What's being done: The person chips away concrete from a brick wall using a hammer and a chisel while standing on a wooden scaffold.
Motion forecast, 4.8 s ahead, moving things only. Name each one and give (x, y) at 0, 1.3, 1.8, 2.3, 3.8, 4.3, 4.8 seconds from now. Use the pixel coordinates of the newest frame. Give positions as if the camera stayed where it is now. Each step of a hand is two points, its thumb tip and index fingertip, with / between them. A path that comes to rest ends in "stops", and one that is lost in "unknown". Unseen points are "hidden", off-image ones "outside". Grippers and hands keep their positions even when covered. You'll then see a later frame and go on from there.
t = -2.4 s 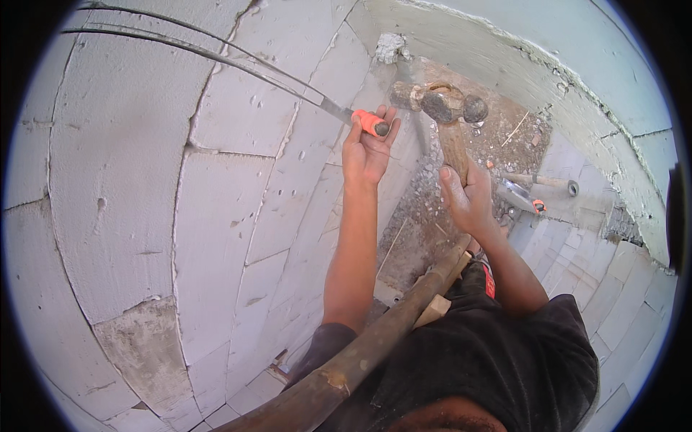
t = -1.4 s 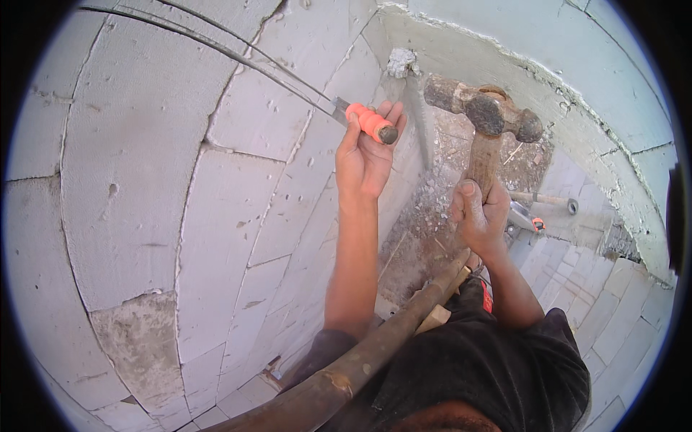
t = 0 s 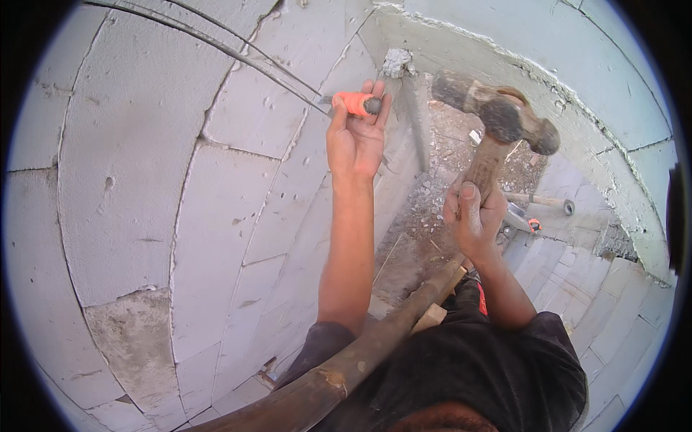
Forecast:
chisel with orange handle: (350, 104) (362, 122) (350, 108) (339, 99) (323, 96) (340, 106) (360, 119)
ball-peen hammer with wooden handle: (494, 146) (468, 121) (469, 119) (398, 113) (430, 97) (369, 125) (463, 117)
left hand: (336, 98)/(353, 90) (350, 117)/(365, 112) (337, 103)/(353, 99) (329, 97)/(344, 91) (315, 94)/(325, 85) (323, 104)/(334, 93) (349, 114)/(367, 111)
right hand: (456, 180)/(449, 183) (454, 162)/(452, 171) (447, 164)/(447, 170) (410, 153)/(420, 146) (433, 150)/(437, 138) (387, 156)/(401, 138) (454, 166)/(454, 155)

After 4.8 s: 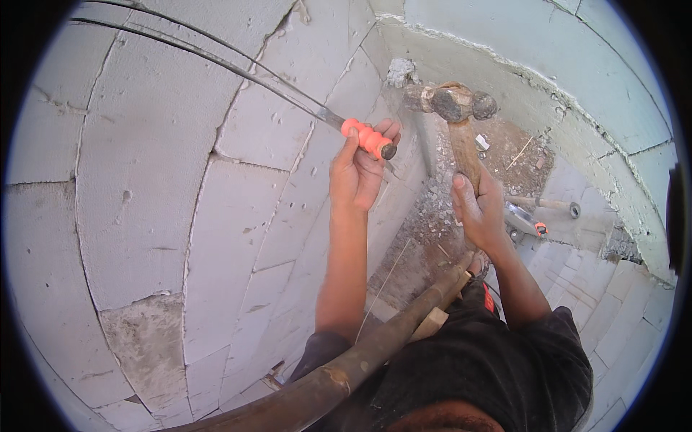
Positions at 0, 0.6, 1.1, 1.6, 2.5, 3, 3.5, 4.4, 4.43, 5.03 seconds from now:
chisel with orange handle: (362, 134) (345, 116) (333, 129) (357, 130) (361, 123) (343, 117) (342, 105) (344, 116) (344, 115) (356, 112)
ball-peen hammer with wooden handle: (461, 130) (421, 150) (431, 177) (468, 153) (502, 201) (426, 147) (417, 126) (482, 128) (482, 128) (525, 155)
left hand: (352, 130)/(369, 126) (334, 112)/(349, 106) (319, 121)/(334, 110) (348, 126)/(364, 120) (345, 119)/(362, 114) (330, 110)/(346, 104) (326, 107)/(340, 99) (329, 109)/(345, 106) (329, 109)/(345, 106) (339, 105)/(359, 100)
right hand: (452, 178)/(453, 166) (435, 198)/(442, 187) (422, 196)/(428, 177) (454, 193)/(450, 187) (471, 214)/(452, 199) (424, 186)/(432, 183) (423, 160)/(430, 154) (474, 172)/(470, 179) (473, 172)/(469, 179) (495, 203)/(484, 197)

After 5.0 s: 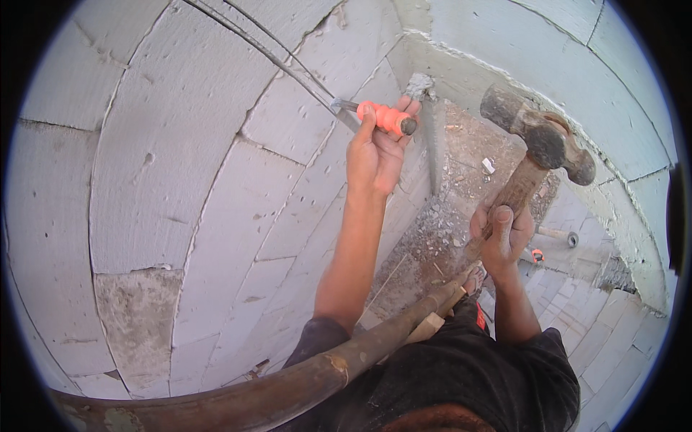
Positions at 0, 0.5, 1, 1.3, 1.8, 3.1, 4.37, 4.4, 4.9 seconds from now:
chisel with orange handle: (379, 116) (378, 101) (363, 92) (354, 93) (375, 115) (367, 103) (364, 92) (362, 94) (362, 87)
ball-peen hammer with wooden handle: (530, 170) (554, 178) (452, 110) (438, 115) (516, 144) (589, 234) (443, 102) (451, 101) (498, 131)
left hand: (365, 107)/(384, 106) (360, 92)/(381, 91) (345, 85)/(370, 80) (339, 85)/(360, 78) (367, 106)/(386, 107) (348, 94)/(372, 93) (347, 85)/(369, 81) (346, 86)/(368, 83) (339, 81)/(366, 75)
right hand: (500, 209)/(489, 206) (492, 192)/(477, 184) (453, 160)/(453, 155) (446, 158)/(450, 160) (501, 184)/(493, 190) (529, 259)/(509, 215) (443, 149)/(449, 146) (450, 147)/(455, 150) (453, 156)/(451, 146)

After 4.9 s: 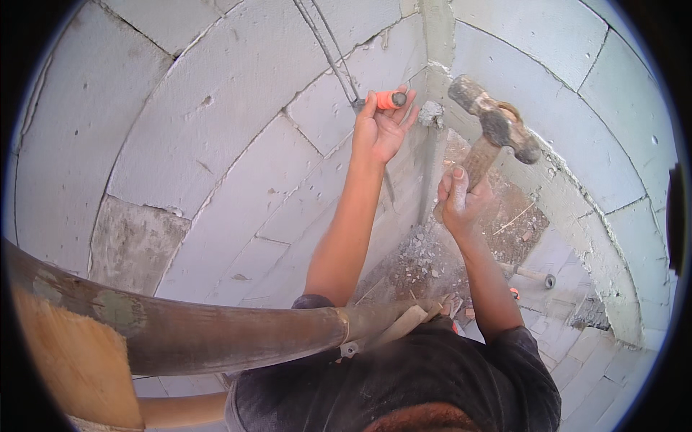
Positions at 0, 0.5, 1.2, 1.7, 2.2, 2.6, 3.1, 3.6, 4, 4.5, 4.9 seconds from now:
chisel with orange handle: (382, 100) (393, 187) (389, 126) (387, 124) (389, 128) (388, 128) (388, 130) (362, 157) (385, 134) (386, 119) (383, 120)
ball-peen hammer with wooden handle: (487, 149) (486, 203) (503, 202) (481, 179) (520, 172) (439, 149) (480, 189) (482, 191) (482, 185) (489, 177) (488, 179)
left hand: (364, 92)/(387, 91) (395, 173)/(397, 178) (377, 115)/(391, 117) (384, 109)/(387, 118) (387, 110)/(392, 120) (386, 114)/(391, 122) (384, 111)/(393, 122) (371, 140)/(371, 151) (381, 115)/(388, 131) (375, 99)/(386, 113) (374, 99)/(386, 112)
right hand: (448, 164)/(447, 158) (474, 221)/(475, 233) (488, 224)/(485, 236) (467, 209)/(465, 217) (489, 198)/(477, 201) (443, 183)/(437, 194) (446, 197)/(439, 204) (466, 216)/(460, 223) (464, 214)/(459, 225) (472, 207)/(465, 219) (469, 212)/(462, 220)

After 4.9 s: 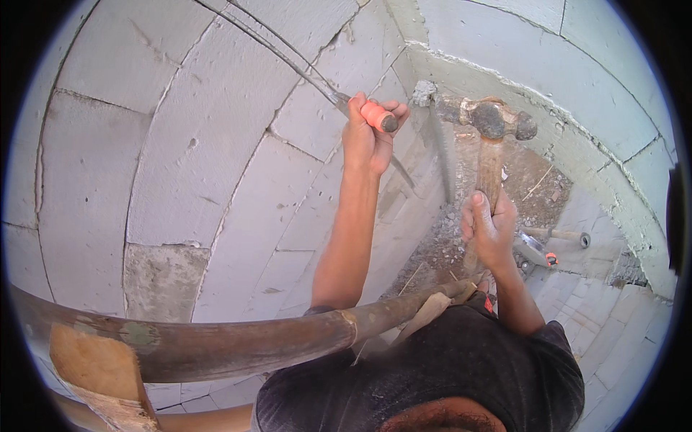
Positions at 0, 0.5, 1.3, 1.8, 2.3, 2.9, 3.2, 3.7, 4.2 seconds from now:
chisel with orange handle: (371, 112) (367, 115) (363, 101) (353, 94) (379, 119) (364, 115) (361, 117) (355, 98) (338, 93)
ball-peen hammer with wooden handle: (490, 151) (489, 155) (493, 187) (423, 124) (485, 137) (490, 149) (483, 157) (505, 164) (402, 96)
left hand: (357, 94)/(372, 104) (354, 96)/(367, 108) (350, 81)/(371, 84) (341, 84)/(361, 80) (360, 100)/(376, 109) (355, 102)/(371, 109) (348, 104)/(366, 109) (342, 90)/(360, 89) (327, 87)/(349, 77)
right hand: (474, 191)/(470, 200) (473, 194)/(467, 199) (448, 199)/(451, 185) (431, 172)/(440, 159) (467, 171)/(467, 175) (479, 182)/(477, 190) (470, 190)/(470, 199) (455, 181)/(455, 172) (416, 145)/(431, 131)

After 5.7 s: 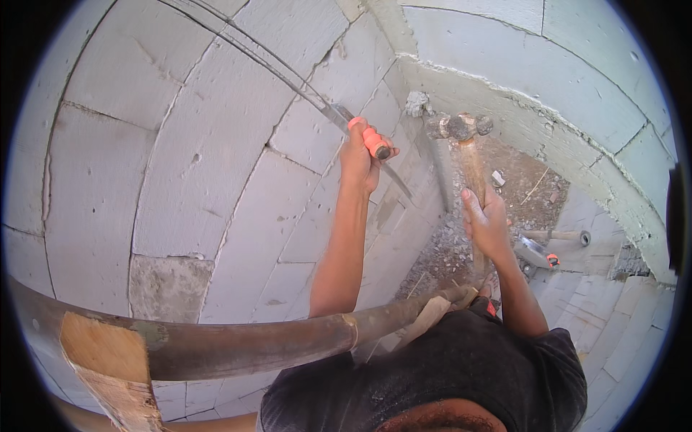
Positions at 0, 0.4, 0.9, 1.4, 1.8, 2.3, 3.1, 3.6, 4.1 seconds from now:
chisel with orange handle: (367, 135) (364, 138) (361, 116) (351, 109) (346, 96) (360, 132) (326, 107) (329, 88) (305, 88)
ball-peen hammer with wooden handle: (469, 158) (466, 156) (503, 165) (500, 202) (428, 135) (494, 136) (447, 92) (434, 69) (356, 65)
left hand: (361, 119)/(372, 128) (353, 122)/(370, 132) (345, 105)/(368, 109) (333, 99)/(355, 99) (321, 94)/(347, 88) (350, 117)/(371, 125) (319, 96)/(334, 103) (319, 83)/(332, 70) (304, 79)/(315, 69)
right hand: (465, 190)/(466, 196) (462, 190)/(460, 195) (476, 201)/(469, 200) (437, 198)/(441, 181) (430, 166)/(433, 151) (472, 173)/(467, 179) (435, 155)/(433, 137) (398, 130)/(414, 114) (388, 112)/(408, 103)

